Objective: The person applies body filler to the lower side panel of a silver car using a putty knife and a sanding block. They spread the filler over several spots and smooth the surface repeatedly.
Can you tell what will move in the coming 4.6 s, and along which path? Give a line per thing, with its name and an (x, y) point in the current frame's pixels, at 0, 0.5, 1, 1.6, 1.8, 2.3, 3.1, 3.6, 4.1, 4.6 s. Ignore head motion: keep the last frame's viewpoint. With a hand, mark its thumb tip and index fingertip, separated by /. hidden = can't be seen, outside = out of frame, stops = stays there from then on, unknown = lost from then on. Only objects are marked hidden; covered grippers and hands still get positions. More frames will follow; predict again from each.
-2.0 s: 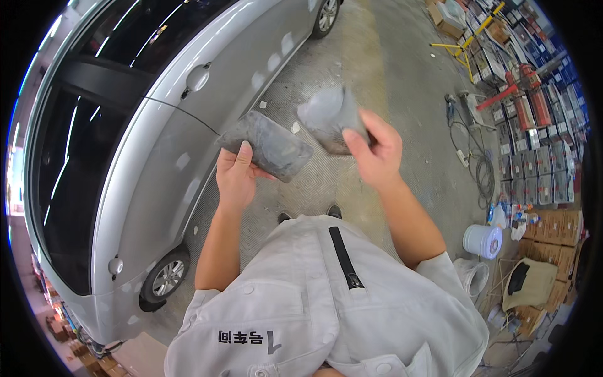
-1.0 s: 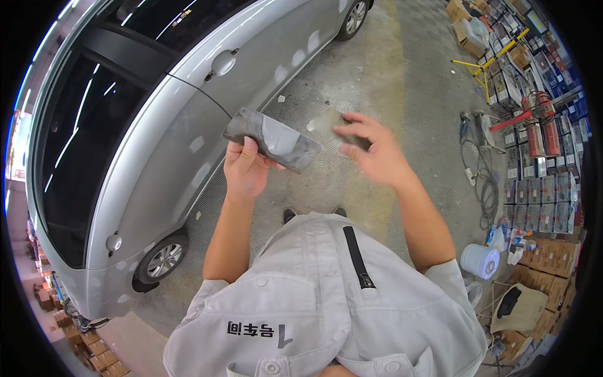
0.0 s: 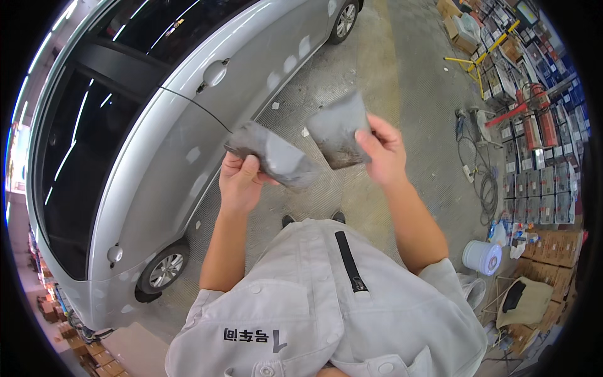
dark metal putty scraper with gray filler: (271, 156) (270, 153) (218, 183) (260, 140) (267, 143) (279, 150) (271, 149) (274, 143) (267, 144) (211, 150)
stained metal putty knife blade: (340, 130) (314, 158) (294, 208) (320, 163) (312, 172) (342, 145) (302, 145) (334, 128) (286, 129) (273, 102)
left hand: (257, 157)/(261, 145) (260, 156)/(264, 145) (211, 157)/(229, 166) (243, 144)/(251, 135) (256, 150)/(263, 138) (266, 149)/(274, 143) (262, 145)/(269, 139) (257, 142)/(264, 135) (254, 140)/(259, 132) (196, 155)/(201, 145)
right hand: (354, 142)/(348, 124) (330, 176)/(318, 155) (301, 193)/(289, 184) (332, 154)/(331, 147) (321, 164)/(324, 158) (336, 159)/(336, 137) (318, 164)/(305, 151) (325, 142)/(316, 128) (299, 150)/(284, 137) (280, 119)/(275, 100)

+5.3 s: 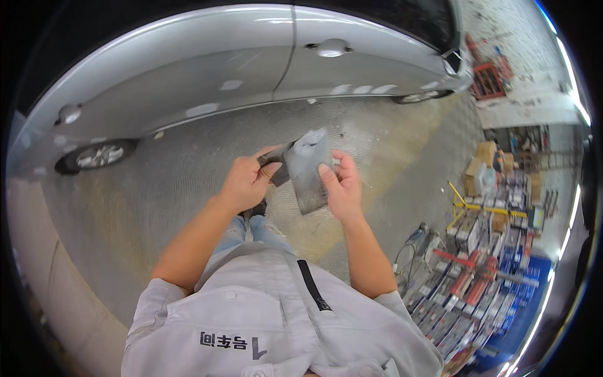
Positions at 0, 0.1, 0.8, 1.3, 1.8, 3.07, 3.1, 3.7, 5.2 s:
dark metal putty scraper with gray filler: (278, 162) (268, 171) (216, 146) (193, 161) (215, 171) (209, 149) (210, 149) (214, 154) (206, 140)
stained metal putty knife blade: (309, 172) (312, 153) (236, 137) (223, 161) (225, 162) (233, 139) (232, 140) (230, 155) (236, 138)
left hand: (276, 165)/(280, 155) (259, 164)/(262, 158) (205, 146)/(208, 140) (192, 154)/(194, 158) (211, 157)/(211, 160) (200, 151)/(202, 147) (202, 151)/(204, 147) (206, 150)/(210, 148) (200, 143)/(204, 140)
right hand: (323, 167)/(326, 153) (320, 156)/(323, 137) (239, 148)/(235, 140) (226, 157)/(222, 153) (227, 156)/(222, 155) (237, 141)/(237, 137) (237, 143)/(236, 139) (235, 151)/(232, 146) (237, 145)/(241, 138)

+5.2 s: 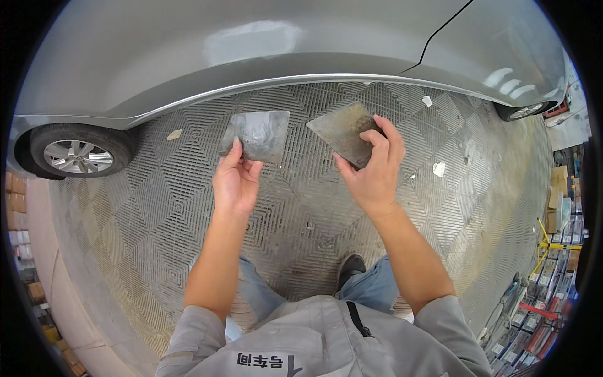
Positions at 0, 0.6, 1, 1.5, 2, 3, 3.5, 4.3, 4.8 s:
dark metal putty scraper with gray filler: (256, 136) (273, 142) (279, 137) (250, 133) (218, 137) (179, 137) (181, 136) (190, 135) (196, 134)
stained metal putty knife blade: (345, 134) (355, 128) (356, 101) (363, 100) (250, 152) (247, 54) (253, 56) (285, 57) (288, 50)
left hand: (240, 142)/(250, 138) (256, 141)/(259, 142) (265, 133)/(266, 135) (228, 136)/(236, 132) (207, 136)/(215, 130) (159, 148)/(170, 140) (161, 146)/(171, 139) (170, 142)/(181, 137) (176, 140)/(186, 136)
right hand: (342, 156)/(363, 133) (352, 137)/(359, 125) (373, 108)/(373, 99) (366, 115)/(365, 104) (277, 161)/(246, 156) (257, 76)/(242, 52) (260, 77)/(244, 54) (291, 79)/(276, 54) (295, 74)/(281, 51)

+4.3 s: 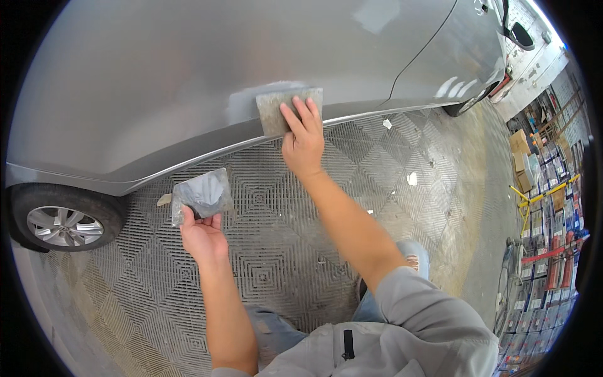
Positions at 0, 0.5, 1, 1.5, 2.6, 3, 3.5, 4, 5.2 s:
dark metal putty scraper with gray filler: (202, 196) (208, 194) (208, 195) (207, 193) (213, 184) (210, 185) (222, 182) (209, 185) (230, 184)
stained metal putty knife blade: (289, 111) (291, 105) (274, 113) (289, 128) (299, 106) (287, 103) (296, 121) (273, 164) (269, 168)
left hand: (183, 205)/(190, 199) (188, 202)/(195, 198) (188, 202)/(194, 200) (190, 201)/(194, 195) (192, 192)/(196, 183) (190, 196)/(194, 186) (203, 189)/(208, 182) (189, 193)/(192, 184) (207, 188)/(210, 178)
right hand: (295, 131)/(283, 109) (298, 126)/(286, 106) (283, 133)/(267, 114) (295, 145)/(285, 124) (314, 122)/(304, 101) (299, 121)/(287, 98) (308, 138)/(301, 123) (301, 160)/(288, 152) (286, 168)/(272, 161)

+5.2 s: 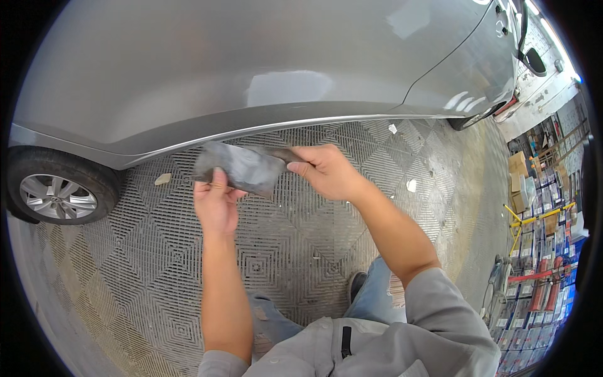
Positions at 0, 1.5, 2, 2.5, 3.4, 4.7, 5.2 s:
dark metal putty scraper with gray filler: (239, 168) (276, 165) (313, 164) (339, 184) (322, 179) (450, 142) (456, 131)
stained metal putty knife blade: (283, 156) (350, 156) (355, 180) (380, 157) (384, 165) (429, 169) (479, 160)
left hand: (215, 170)/(219, 159) (258, 167)/(263, 157) (301, 167)/(300, 159) (328, 186)/(330, 180) (308, 178)/(308, 175) (458, 131)/(450, 122) (454, 122)/(453, 121)
right hand: (300, 158)/(287, 149) (360, 162)/(354, 160) (371, 181)/(367, 177) (391, 155)/(387, 150) (390, 162)/(390, 157) (434, 175)/(432, 170) (483, 160)/(481, 156)

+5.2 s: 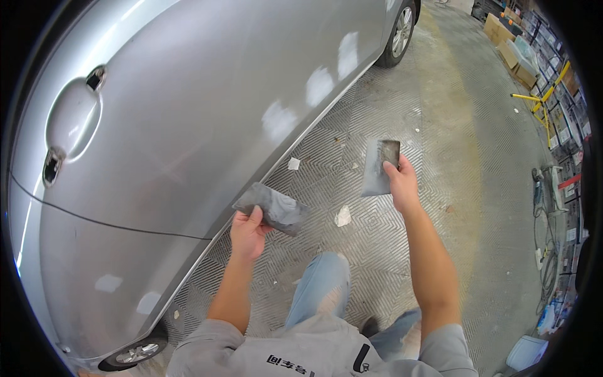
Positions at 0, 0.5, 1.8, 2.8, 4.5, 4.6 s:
dark metal putty scraper with gray filler: (272, 208) (317, 163) (315, 143) (263, 170) (247, 182) (247, 182)
stained metal putty knife blade: (382, 167) (422, 64) (372, 74) (313, 146) (284, 135) (288, 138)
left hand: (257, 207)/(262, 198) (303, 162)/(306, 155) (300, 149)/(300, 143) (254, 177)/(251, 172) (234, 193)/(229, 183) (233, 193)/(229, 183)
right hand: (388, 162)/(387, 153) (434, 64)/(431, 57) (376, 78)/(369, 68) (327, 145)/(313, 145) (294, 146)/(280, 139) (296, 147)/(283, 140)

